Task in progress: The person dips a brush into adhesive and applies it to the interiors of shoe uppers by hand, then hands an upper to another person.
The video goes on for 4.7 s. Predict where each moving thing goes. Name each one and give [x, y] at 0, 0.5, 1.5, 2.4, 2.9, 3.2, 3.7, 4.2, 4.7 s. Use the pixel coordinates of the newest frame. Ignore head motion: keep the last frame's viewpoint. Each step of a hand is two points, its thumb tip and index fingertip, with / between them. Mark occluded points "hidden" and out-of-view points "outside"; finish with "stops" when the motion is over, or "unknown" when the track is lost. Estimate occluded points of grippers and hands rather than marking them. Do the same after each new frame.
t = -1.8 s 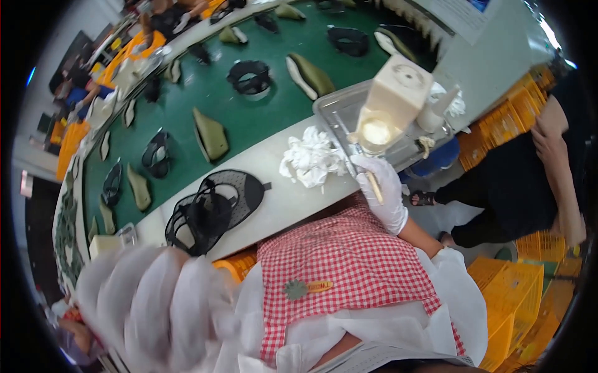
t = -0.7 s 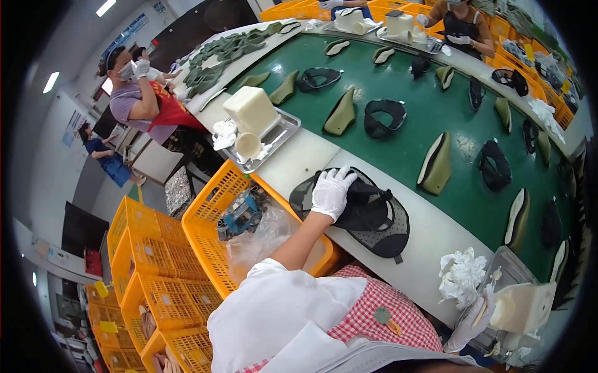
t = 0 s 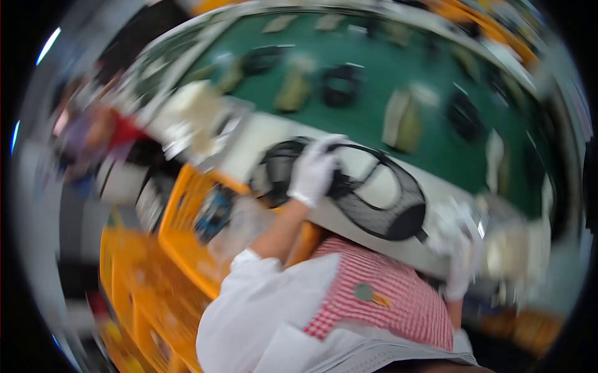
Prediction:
wooden-handled glue brush: [479, 259] [473, 270] [470, 279] [493, 262] [492, 275] [487, 272] [493, 278] [489, 283] [488, 283]
black mesh shoe upper: [376, 193] [434, 228] [431, 277] [423, 260] [445, 256] [452, 258] [448, 248] [453, 241] [458, 240]
left hand: [333, 157]/[339, 140] [397, 168]/[405, 161] [419, 255]/[437, 256] [434, 238]/[432, 253] [457, 241]/[456, 249] [464, 235]/[466, 243] [465, 228]/[462, 225] [466, 219]/[467, 215] [469, 216]/[471, 211]
right hand: [461, 240]/[467, 222] [462, 264]/[479, 247] [459, 281]/[475, 261] [491, 260]/[493, 256] [490, 270]/[492, 263] [483, 271]/[486, 264] [490, 274]/[494, 266] [489, 280]/[491, 273] [487, 279]/[489, 273]

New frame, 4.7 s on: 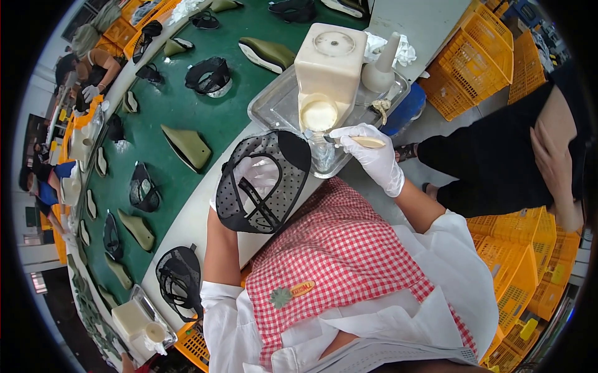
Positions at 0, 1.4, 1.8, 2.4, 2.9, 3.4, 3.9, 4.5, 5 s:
wooden-handled glue brush: [349, 141] [305, 167] [301, 163] [274, 175] [284, 182] [270, 195] [291, 198] [288, 195] [292, 206]
black mesh shoe upper: [264, 181] [253, 165] [260, 178] [243, 198] [220, 207] [235, 203] [221, 199] [226, 197] [220, 197]
left hand: [246, 158]/[258, 140] [244, 173]/[228, 148] [251, 199]/[224, 172] [228, 201]/[233, 183] [203, 202]/[222, 183] [216, 201]/[231, 182] [199, 199]/[226, 178] [206, 196]/[233, 180] [197, 198]/[224, 181]
right hand: [343, 142]/[338, 136] [291, 177]/[290, 154] [289, 177]/[283, 150] [269, 190]/[255, 166] [270, 183]/[260, 169] [261, 199]/[251, 188] [283, 201]/[273, 189] [280, 199]/[271, 188] [286, 209]/[276, 202]

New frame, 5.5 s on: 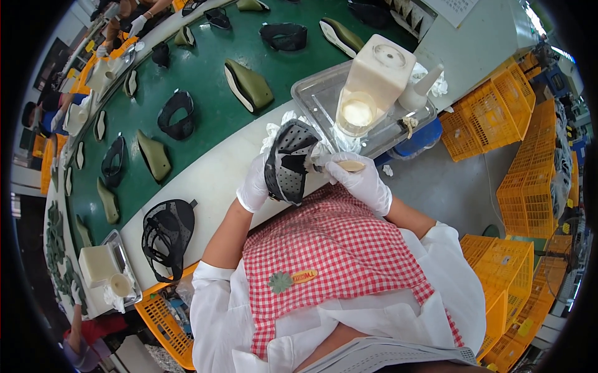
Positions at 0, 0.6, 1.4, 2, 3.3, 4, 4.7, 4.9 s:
wooden-handled glue brush: [338, 165] [334, 171] [336, 181] [332, 156] [328, 168] [275, 151] [251, 104] [245, 90]
black mesh shoe upper: [291, 161] [290, 177] [277, 166] [276, 176] [271, 173] [282, 173] [277, 156] [238, 157]
left hand: [277, 159]/[290, 149] [287, 167]/[298, 146] [276, 159]/[274, 132] [280, 167]/[281, 141] [263, 173]/[272, 159] [269, 149]/[273, 162] [259, 198]/[259, 182] [219, 191]/[223, 181]
right hand: [330, 165]/[325, 163] [325, 171]/[321, 171] [330, 178]/[318, 186] [324, 156]/[316, 156] [321, 167]/[313, 171] [286, 165]/[258, 172] [271, 121]/[234, 122] [263, 111]/[229, 108]

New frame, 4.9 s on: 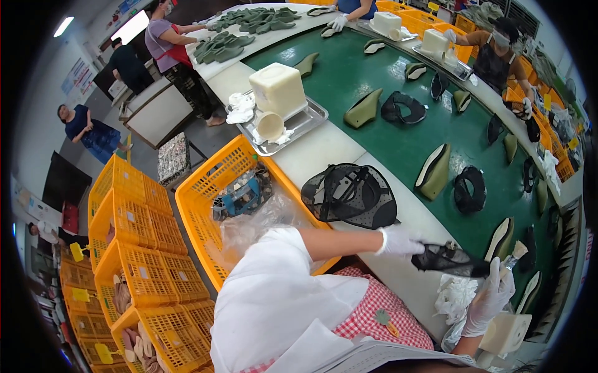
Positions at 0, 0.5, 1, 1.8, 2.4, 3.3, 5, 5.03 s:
wooden-handled glue brush: [506, 267] [477, 263] [463, 256] [460, 269] [485, 298] [473, 344] [463, 347] [462, 347]
black mesh shoe upper: [448, 260] [371, 80] [338, 65] [345, 80] stops
black mesh shoe upper: [350, 195] [350, 195] [350, 195] [358, 198] [444, 268] [428, 299] [456, 301] [458, 299]
left hand: [420, 251]/[424, 248] [351, 85]/[352, 77] [327, 70]/[321, 64] [356, 167]/[365, 161] [446, 221]/[443, 223] [443, 306]/[443, 308] [470, 302]/[468, 305] [472, 300]/[470, 304]
right hand: [491, 280]/[497, 260] [465, 271]/[477, 250] [453, 267]/[461, 248] [449, 273]/[455, 262] [471, 295]/[487, 286] [474, 340]/[479, 332] [464, 344]/[468, 339] [463, 344]/[466, 340]

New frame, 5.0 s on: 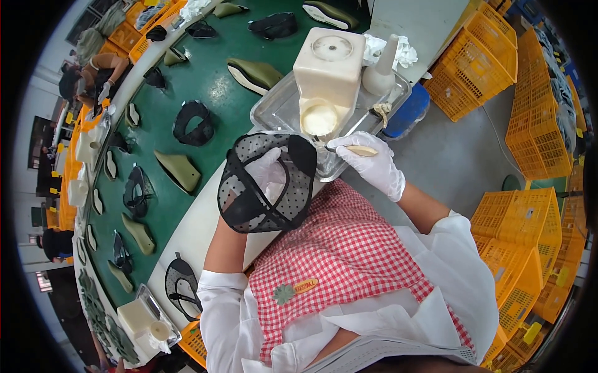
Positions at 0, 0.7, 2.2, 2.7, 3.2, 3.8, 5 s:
wooden-handled glue brush: [348, 149] [355, 145] [321, 170] [313, 162] [306, 184] [306, 193] [286, 230]
black mesh shoe upper: [267, 182] [269, 179] [265, 179] [251, 176] [238, 178] [258, 188] [229, 234]
left hand: [278, 149]/[287, 145] [276, 146]/[281, 139] [249, 174]/[242, 148] [229, 168]/[253, 151] [213, 170]/[246, 153] [241, 187]/[249, 169] [230, 228]/[235, 194]
right hand: [342, 150]/[336, 145] [347, 145]/[342, 138] [308, 171]/[315, 166] [304, 166]/[298, 153] [302, 186]/[294, 176] [299, 196]/[293, 187] [281, 233]/[273, 230]

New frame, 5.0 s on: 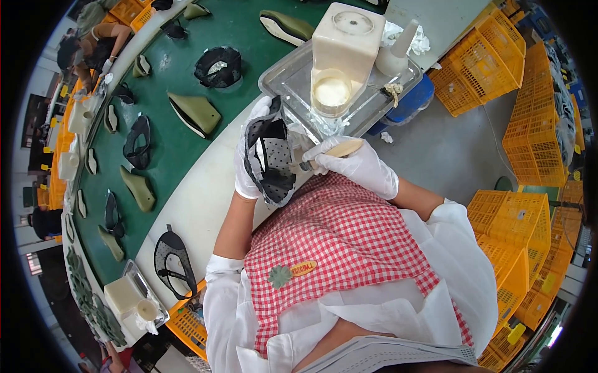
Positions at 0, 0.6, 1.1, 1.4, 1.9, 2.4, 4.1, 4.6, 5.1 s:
wooden-handled glue brush: [325, 157] [319, 154] [322, 138] [323, 138] hidden hidden [315, 140] [315, 140] hidden
black mesh shoe upper: [269, 152] [251, 156] [216, 159] [231, 167] [244, 190] [231, 184] [107, 249] stops
crumpled white cloth: [297, 142] [297, 142] [297, 142] [297, 142] [297, 142] [297, 142] [297, 142] [220, 154] [254, 162]
left hand: [274, 142]/[281, 114] [238, 139]/[262, 120] [182, 153]/[219, 140] [205, 160]/[231, 156] [229, 175]/[238, 164] [241, 219]/[234, 203] [118, 251]/[121, 245] [155, 266]/[151, 258] [178, 285]/[165, 277]
right hand: [320, 159]/[311, 157] [312, 159]/[302, 157] [327, 139]/[308, 131] [324, 130]/[298, 119] [233, 177]/[213, 174] [217, 159]/[200, 162] [227, 198]/[213, 189] [259, 154]/[252, 139] [282, 155]/[270, 140]

